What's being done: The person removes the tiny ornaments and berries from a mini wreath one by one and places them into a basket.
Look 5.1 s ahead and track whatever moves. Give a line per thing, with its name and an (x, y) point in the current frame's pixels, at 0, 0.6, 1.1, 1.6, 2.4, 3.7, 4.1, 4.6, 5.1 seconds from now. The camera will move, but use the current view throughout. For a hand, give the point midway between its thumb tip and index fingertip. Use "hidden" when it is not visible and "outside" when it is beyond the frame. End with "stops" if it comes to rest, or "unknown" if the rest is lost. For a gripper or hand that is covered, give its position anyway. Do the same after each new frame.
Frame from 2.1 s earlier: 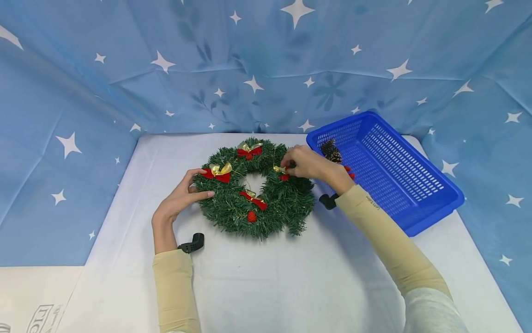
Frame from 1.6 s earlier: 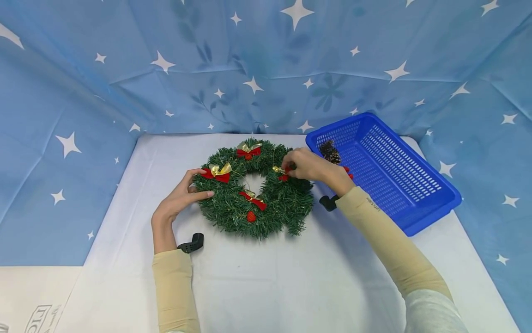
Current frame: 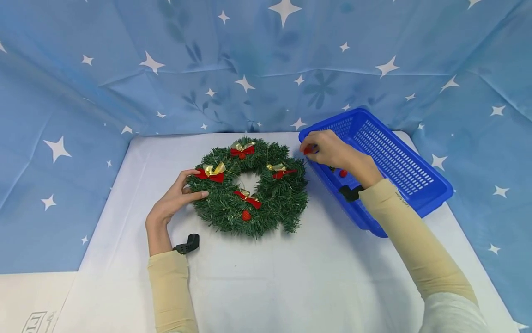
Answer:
small red ball ornament: (308, 151) (324, 149) (338, 151) (344, 154) (349, 162) (348, 170) stops
right hand: (308, 154) (327, 152) (340, 154) (346, 158) (353, 166) (354, 162) (349, 158) (338, 154) (329, 155)

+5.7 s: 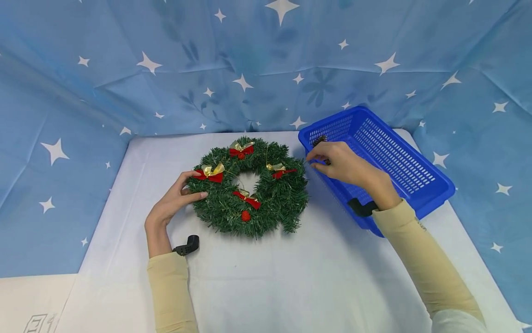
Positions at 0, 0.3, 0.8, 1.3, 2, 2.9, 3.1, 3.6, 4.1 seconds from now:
right hand: (314, 164) (306, 171) (287, 186) (275, 195) (259, 204) (248, 220) stops

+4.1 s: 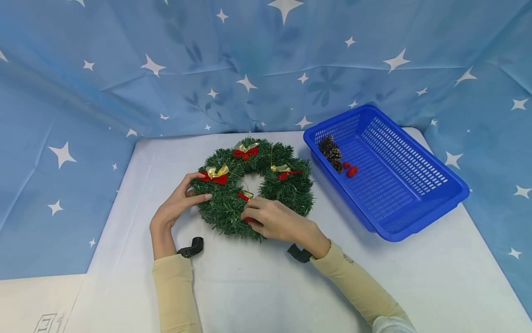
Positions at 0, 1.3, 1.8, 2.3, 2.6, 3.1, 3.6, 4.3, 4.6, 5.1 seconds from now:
small red ball ornament: (248, 219) (250, 211) (250, 211) (250, 211) (250, 211) (252, 210) (256, 206) (277, 197) (289, 195) (305, 190)
right hand: (250, 224) (253, 215) (252, 214) (253, 213) (253, 212) (255, 212) (258, 209) (280, 199) (291, 197) (307, 192)

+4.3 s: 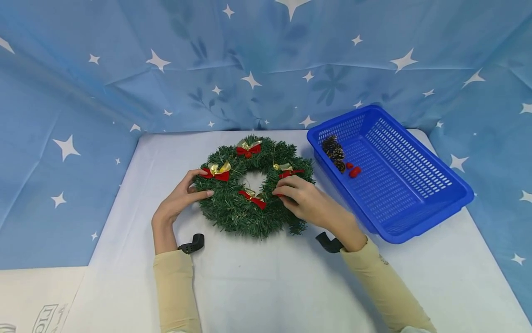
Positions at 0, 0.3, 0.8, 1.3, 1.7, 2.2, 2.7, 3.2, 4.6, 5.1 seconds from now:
small red ball ornament: (279, 196) (291, 194) (307, 189) (323, 178) (336, 168) (346, 157) (353, 154) (353, 155) (355, 165) (356, 166)
right hand: (282, 198) (293, 196) (309, 192) (324, 181) (336, 172) (349, 159) (356, 157) (356, 157) (356, 167) (360, 164)

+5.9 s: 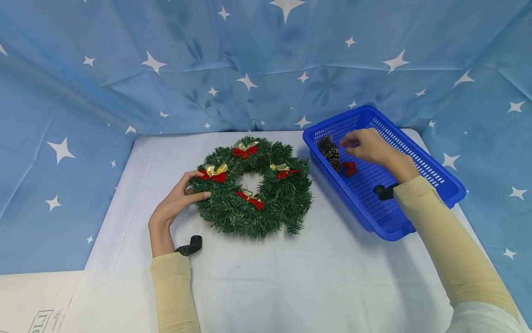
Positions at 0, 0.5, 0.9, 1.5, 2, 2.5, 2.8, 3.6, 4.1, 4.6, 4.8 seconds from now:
right hand: (348, 148) (336, 141) (322, 136) (301, 136) (285, 139) (271, 142) (261, 143) (247, 151) (245, 155) stops

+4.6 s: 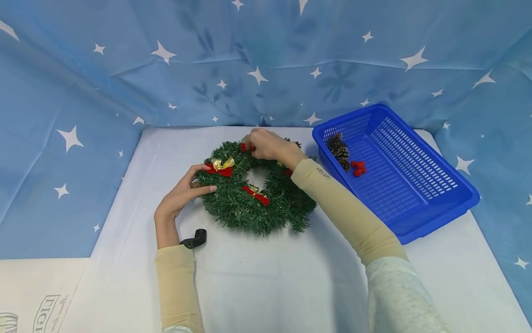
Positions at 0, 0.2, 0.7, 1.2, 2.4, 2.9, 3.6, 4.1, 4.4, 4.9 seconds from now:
small red ball ornament: (251, 149) (251, 149) hidden hidden (246, 147) (248, 146) (260, 143) (269, 141) (274, 140) (282, 139)
right hand: (255, 152) (255, 152) (256, 153) (258, 149) (251, 145) (250, 146) (260, 146) (269, 144) (273, 142) (282, 142)

